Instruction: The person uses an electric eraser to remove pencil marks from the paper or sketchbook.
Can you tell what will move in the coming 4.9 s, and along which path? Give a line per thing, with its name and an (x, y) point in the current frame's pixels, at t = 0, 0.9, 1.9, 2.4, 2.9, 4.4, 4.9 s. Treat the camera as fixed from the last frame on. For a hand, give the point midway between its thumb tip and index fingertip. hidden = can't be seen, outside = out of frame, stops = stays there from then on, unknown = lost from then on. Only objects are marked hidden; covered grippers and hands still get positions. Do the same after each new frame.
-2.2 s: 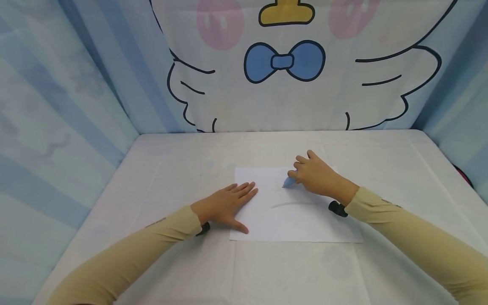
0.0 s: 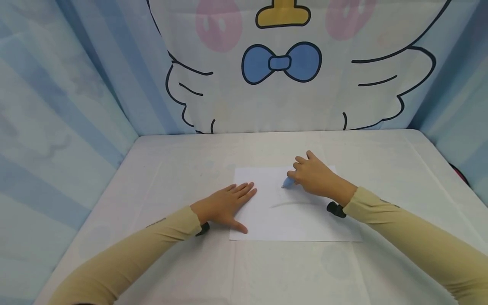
light blue electric eraser: (290, 182) (287, 181) (285, 185) (290, 182) (317, 175) (329, 198) (329, 200)
right hand: (295, 181) (290, 181) (290, 182) (295, 182) (321, 176) (337, 198) (335, 200)

